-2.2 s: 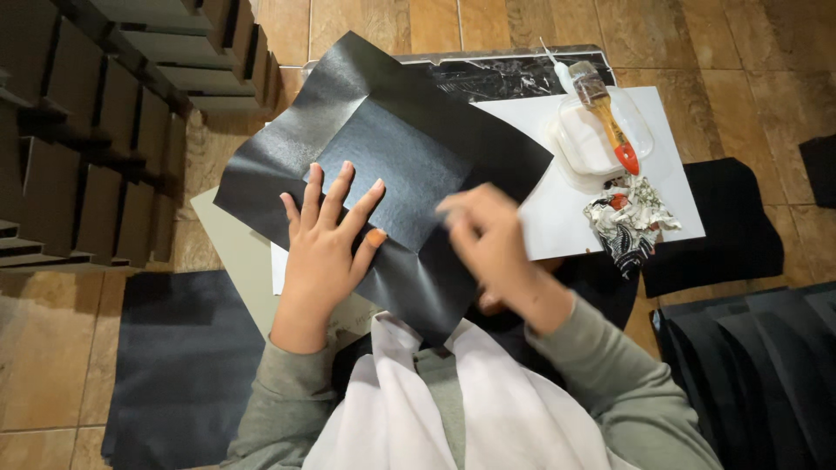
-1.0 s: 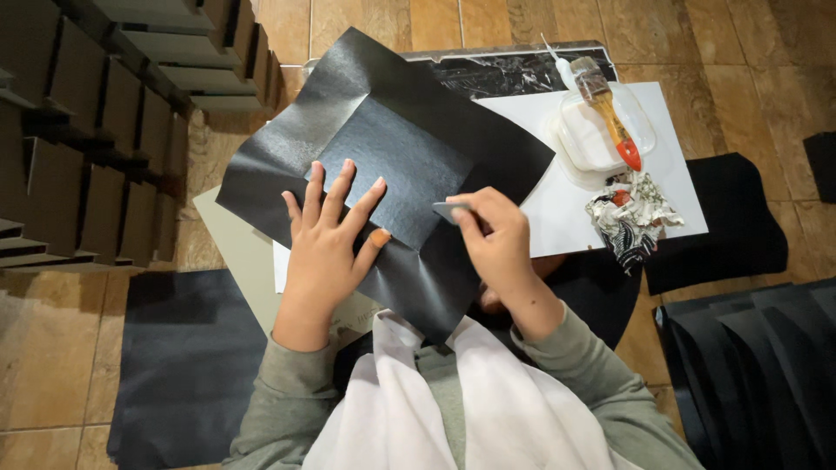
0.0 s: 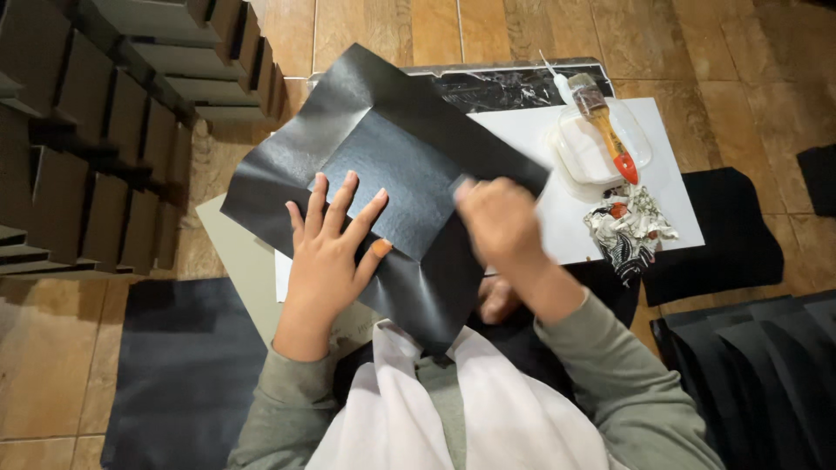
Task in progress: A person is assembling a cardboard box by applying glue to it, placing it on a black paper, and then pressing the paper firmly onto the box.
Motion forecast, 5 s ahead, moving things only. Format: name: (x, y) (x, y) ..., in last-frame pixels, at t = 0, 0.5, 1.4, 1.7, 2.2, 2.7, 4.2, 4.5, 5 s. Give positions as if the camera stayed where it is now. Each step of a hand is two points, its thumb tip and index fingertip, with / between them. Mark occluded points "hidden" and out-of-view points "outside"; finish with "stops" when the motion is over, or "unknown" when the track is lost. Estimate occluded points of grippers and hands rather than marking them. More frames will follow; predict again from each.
cardboard box covered with black paper: (393, 184) (391, 186) (394, 167) (401, 170) (399, 187) (394, 182) (410, 177) stops
small gray triangular scraper: (461, 187) (417, 242) (457, 178) (469, 159) (411, 127) (358, 158) (471, 193) (488, 193) (490, 194)
left hand: (391, 248)/(387, 201) (391, 247)/(385, 201) (414, 316)/(374, 234) (406, 312)/(417, 257) (374, 240)/(334, 175) (377, 243)/(323, 191) (372, 238)/(354, 193) (455, 298)/(441, 219) (486, 276)/(464, 187)
right hand: (461, 206)/(459, 205) (426, 245)/(432, 238) (471, 187)/(466, 176) (469, 152)/(471, 156) (415, 131)/(412, 128) (364, 160)/(365, 157) (481, 191)/(474, 201) (497, 188)/(493, 202) (495, 191)/(492, 199)

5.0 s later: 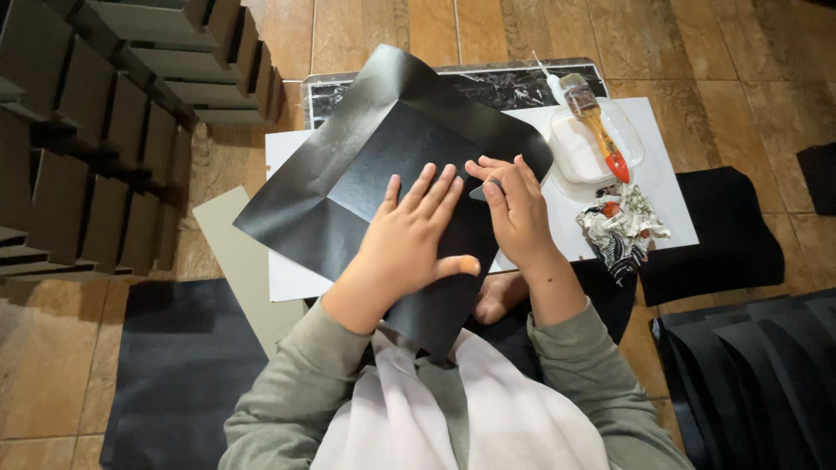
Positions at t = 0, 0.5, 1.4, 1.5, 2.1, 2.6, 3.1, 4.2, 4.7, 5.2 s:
cardboard box covered with black paper: (408, 175) (406, 174) (401, 174) (402, 177) (398, 173) (400, 176) (398, 178) (416, 235) (422, 222) (410, 218)
small gray triangular scraper: (481, 192) (436, 208) (425, 160) (417, 182) (395, 189) (430, 144) (534, 213) hidden hidden hidden
left hand: (478, 273)/(456, 186) (387, 251)/(357, 187) (382, 251)/(356, 191) (381, 251)/(356, 191) (380, 249)/(354, 189) (380, 253)/(355, 193) (386, 258)/(363, 179) (400, 341)/(358, 255) (439, 369)/(433, 285) (390, 298)/(354, 222)
right hand: (486, 189)/(484, 198) (446, 216)/(444, 220) (424, 181)/(421, 182) (425, 179)/(423, 183) (404, 203)/(401, 204) (437, 157)/(434, 157) (519, 263)/(518, 265) (524, 274)/(518, 277) (534, 253)/(530, 256) (539, 232)/(538, 234)

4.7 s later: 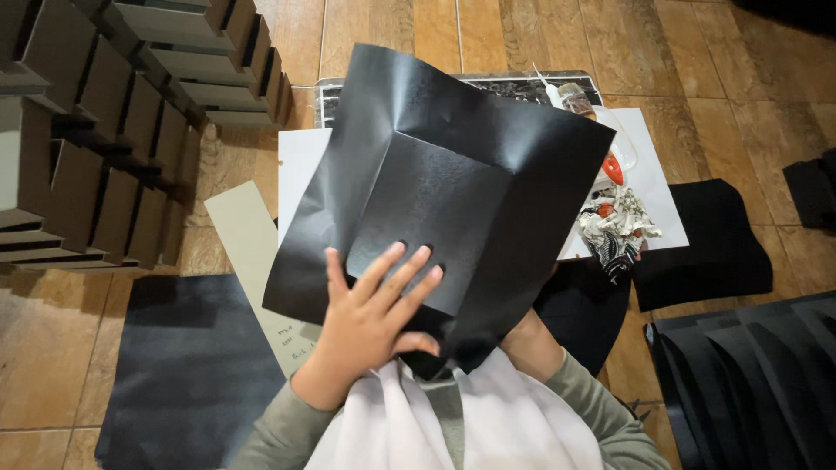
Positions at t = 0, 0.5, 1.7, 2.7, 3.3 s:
cardboard box covered with black paper: (428, 222) (417, 218) (411, 204) stops
small gray triangular scraper: hidden hidden (386, 188) (391, 166) (436, 133)
left hand: (445, 356)/(441, 276) (399, 290)/(367, 217) (398, 262)/(360, 202) stops
right hand: (533, 258)/(529, 261) (539, 235)/(538, 238) (386, 191)/(390, 189) (402, 162)/(400, 160) (447, 140)/(444, 136)

